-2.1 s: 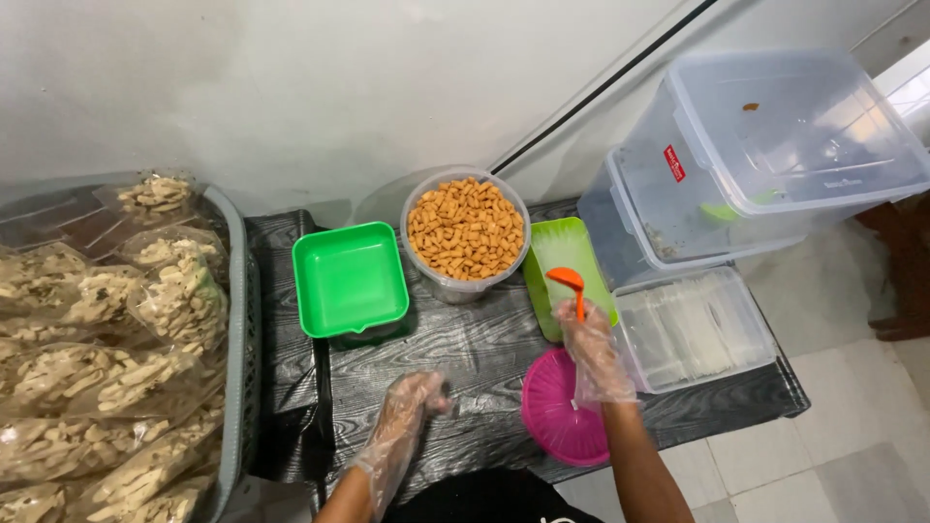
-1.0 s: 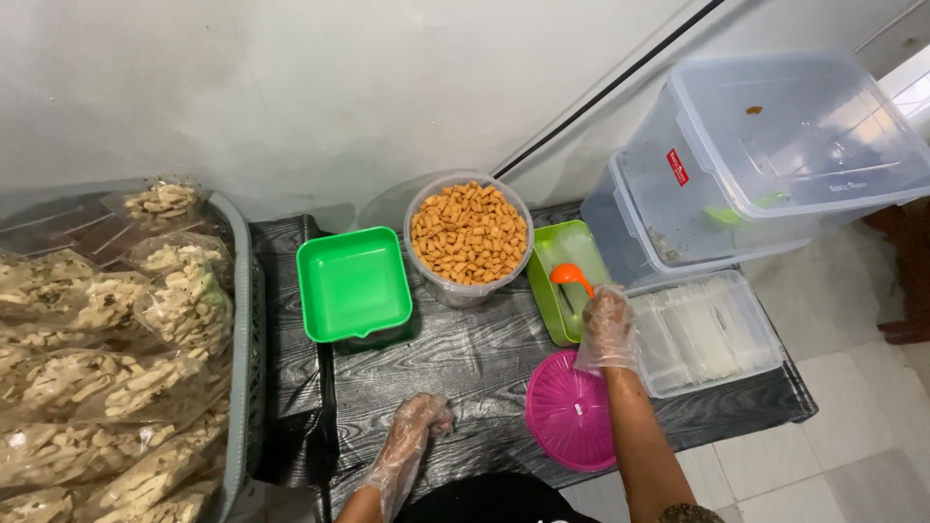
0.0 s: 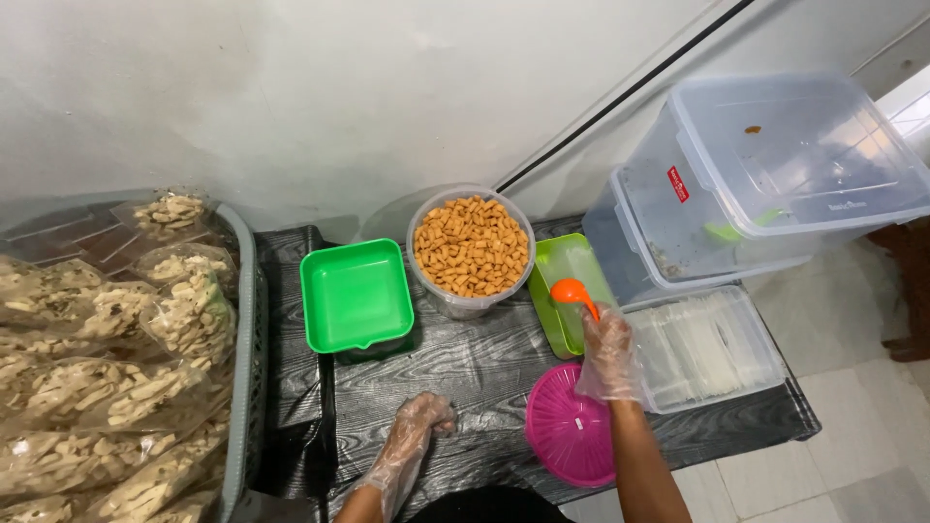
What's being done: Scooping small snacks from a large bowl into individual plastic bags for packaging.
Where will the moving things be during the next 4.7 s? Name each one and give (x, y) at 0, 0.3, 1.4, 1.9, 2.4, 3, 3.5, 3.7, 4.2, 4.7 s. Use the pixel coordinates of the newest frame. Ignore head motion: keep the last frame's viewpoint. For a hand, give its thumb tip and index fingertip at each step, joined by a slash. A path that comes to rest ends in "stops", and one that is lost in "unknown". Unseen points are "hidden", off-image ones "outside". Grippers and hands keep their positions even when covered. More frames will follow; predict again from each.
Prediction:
orange plastic scoop: (578, 295) (563, 345) (486, 400) (448, 403) (468, 381) (437, 412) (509, 221) (502, 206) (493, 237) (514, 264)
small clear plastic bag: (581, 276) (559, 294) (459, 375) (454, 377) (454, 417) (448, 387) (449, 365) (455, 347) (468, 332) (495, 369)
round clear tub of snacks: (469, 250) (469, 250) (469, 250) (469, 250) (469, 250) (469, 250) (469, 250) (469, 250) (466, 249) (482, 277)
left hand: (447, 401)/(439, 413) (462, 394)/(454, 371) (483, 419)/(440, 343) (470, 436)/(430, 362) (450, 458)/(422, 372) (475, 414)/(445, 350) (471, 372)/(436, 331) (486, 354)/(449, 308) (497, 335)/(472, 288) (522, 384)/(500, 335)
right hand: (582, 309)/(585, 316) (576, 350)/(578, 337) (471, 421)/(469, 394) (481, 402)/(474, 408) (516, 385)/(498, 372) (479, 420)/(464, 390) (527, 240)/(523, 241) (519, 227)/(520, 222) (500, 265)/(511, 272) (530, 293)/(528, 270)

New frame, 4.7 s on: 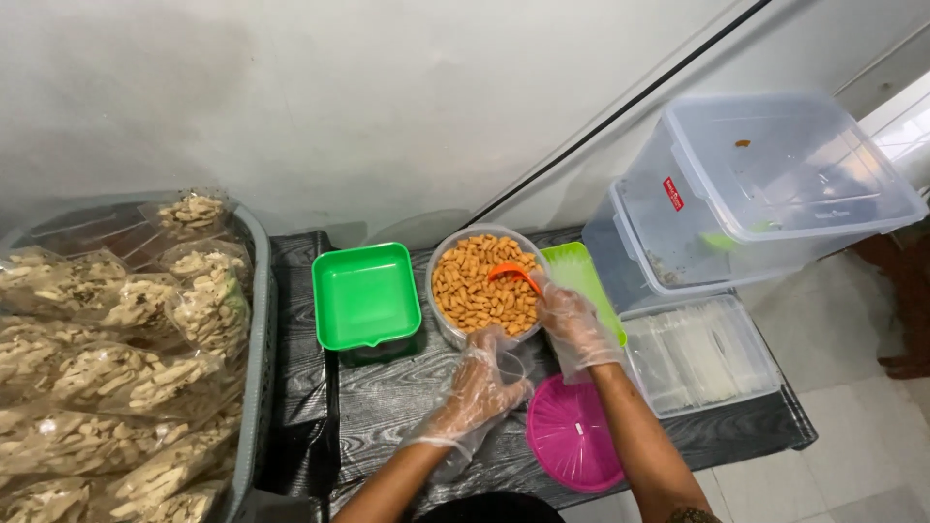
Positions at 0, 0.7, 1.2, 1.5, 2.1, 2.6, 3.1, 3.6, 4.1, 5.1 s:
orange plastic scoop: (517, 272) (522, 275) (523, 294) (529, 290) (497, 328) (538, 283) (514, 305) (527, 301) (499, 331) (513, 284)
small clear plastic bag: (500, 372) (468, 359) (473, 352) (473, 350) stops
left hand: (527, 387)/(504, 339) (492, 369)/(465, 321) (501, 360)/(468, 319) (500, 356)/(466, 316) (497, 350)/(459, 303) (500, 352)/(462, 308) stops
right hand: (534, 300)/(531, 278) (522, 306)/(527, 295) (542, 307)/(538, 308) (564, 287)/(559, 288) (518, 367)/(511, 352) (534, 328)/(538, 318) (528, 331)/(523, 326) (563, 310)/(555, 315) (521, 368)/(510, 356) (522, 314)/(519, 303)

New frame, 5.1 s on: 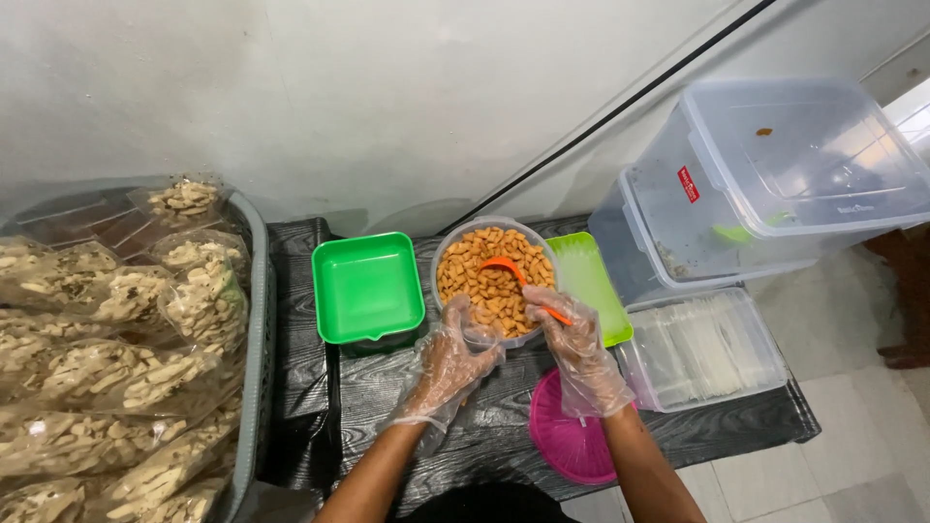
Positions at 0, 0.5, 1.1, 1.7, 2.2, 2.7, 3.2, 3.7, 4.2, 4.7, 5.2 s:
orange plastic scoop: (519, 276) (534, 286) (511, 305) (517, 275) (518, 291) (518, 298) (521, 298) (518, 278) (504, 272) (515, 289) (526, 288)
right hand: (528, 307)/(525, 296) (565, 295)/(555, 304) (539, 344)/(531, 329) (526, 315)/(525, 304) (545, 305)/(535, 305) (550, 300)/(541, 302) (560, 314)/(550, 321) (533, 319)/(527, 305) (519, 302)/(513, 294) (541, 291)/(532, 290) (573, 290)/(564, 294)

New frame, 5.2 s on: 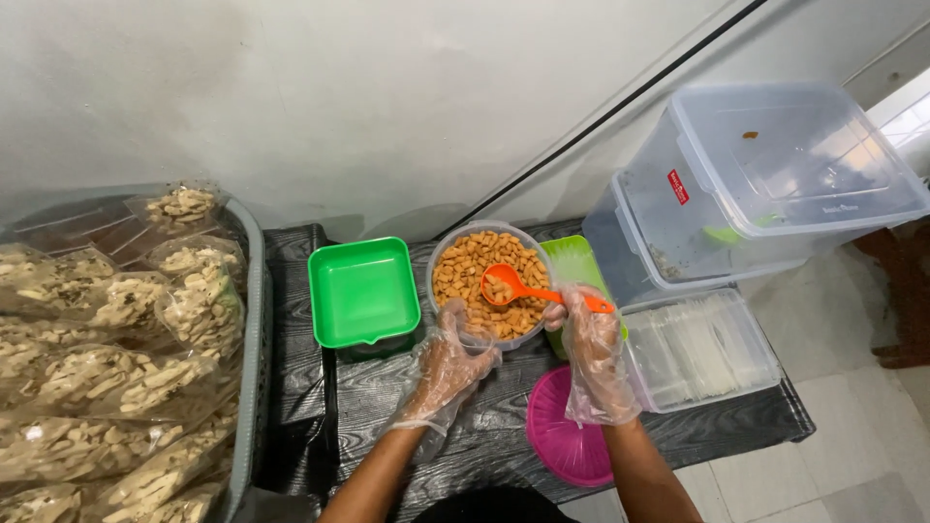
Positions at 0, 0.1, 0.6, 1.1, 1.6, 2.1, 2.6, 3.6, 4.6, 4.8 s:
orange plastic scoop: (522, 291) (520, 294) (514, 303) (482, 274) (499, 291) (515, 290) (493, 317) (508, 296) stops
small clear plastic bag: (474, 338) (473, 338) (472, 344) (463, 358) (462, 353) (462, 348) (460, 344) (459, 388) (426, 392) (421, 394)
left hand: (500, 352)/(462, 303) (500, 349)/(463, 303) (496, 354)/(460, 307) (487, 369)/(456, 319) (488, 365)/(459, 319) (492, 363)/(455, 312) (493, 355)/(447, 305) (486, 402)/(457, 349) (402, 417)/(393, 396) (395, 418)/(384, 407)
right hand: (568, 292)/(558, 297) (559, 306)/(550, 309) (530, 350)/(527, 333) (495, 309)/(491, 297) (533, 294)/(521, 296) (561, 284)/(550, 290) (522, 364)/(512, 349) (473, 410)/(480, 384) (461, 400)/(462, 405) (457, 407)/(452, 411)

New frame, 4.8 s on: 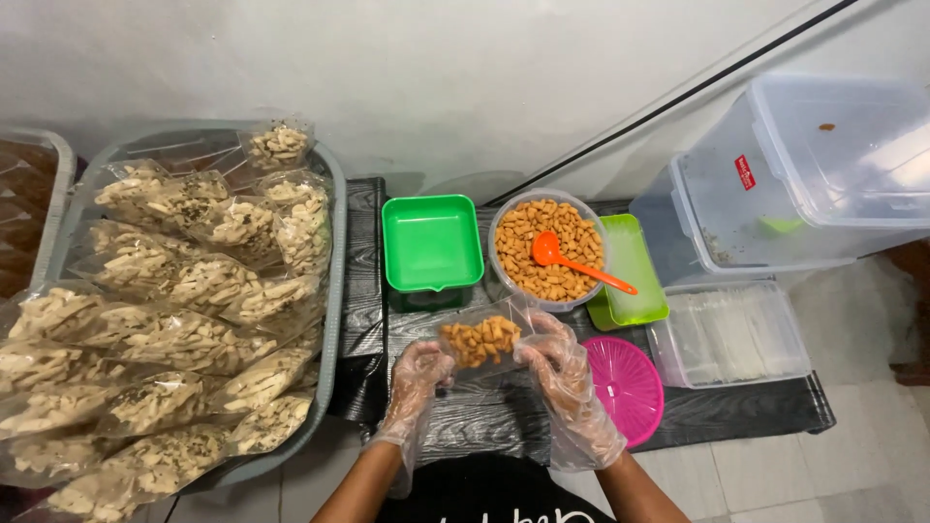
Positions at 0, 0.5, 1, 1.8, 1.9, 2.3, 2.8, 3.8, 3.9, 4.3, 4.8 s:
orange plastic scoop: (567, 261) (567, 261) (567, 261) (567, 261) (567, 261) (567, 261) (567, 261) (574, 203) (569, 205) (578, 242) (572, 253)
small clear plastic bag: (482, 340) (480, 344) (488, 353) (503, 335) (505, 337) (532, 322) (495, 345) (499, 343) (500, 340) (495, 335) (501, 333)
left hand: (451, 362)/(440, 352) (441, 364)/(439, 356) (441, 358)/(443, 354) (461, 340)/(458, 339) (466, 335)/(464, 329) (500, 362)/(462, 309) (523, 357)/(482, 309) (528, 360)/(490, 311) (527, 360)/(491, 312) (523, 356)/(485, 307) (530, 346)/(494, 297)
right hand: (525, 351)/(519, 354) (531, 348)/(525, 363) (551, 370)/(539, 381) (573, 342)/(554, 347) (576, 343)/(556, 349) (549, 348)/(555, 327) (552, 335)/(556, 315) (592, 238)/(581, 226) (589, 244)/(578, 242) (595, 284)/(587, 274) (602, 270)/(595, 266)

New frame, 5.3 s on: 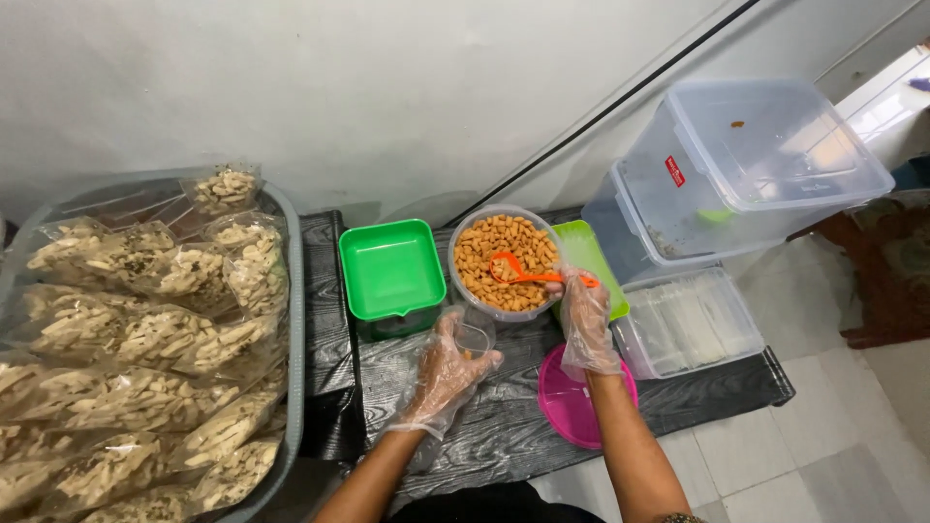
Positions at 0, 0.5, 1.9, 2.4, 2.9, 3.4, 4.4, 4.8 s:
orange plastic scoop: (526, 275) (544, 284) (530, 280) (532, 282) (532, 279) (530, 300) (538, 279) (534, 274)
small clear plastic bag: (468, 344) (487, 336) (483, 333) (487, 334) (490, 332) (491, 333) (482, 338) (484, 327)
left hand: (500, 358)/(460, 315) (522, 348)/(476, 311) (510, 343)/(470, 305) (514, 340)/(474, 301) (518, 342)/(478, 297) (519, 337)/(474, 294) (515, 349)/(469, 308) (517, 339)/(471, 295)
right hand: (565, 271)/(557, 269) (581, 286)/(574, 290) (547, 301)/(547, 299) (558, 288)/(554, 294) (566, 271)/(556, 273) (549, 331)/(549, 321) (558, 299)/(549, 292) (565, 273)/(554, 276)

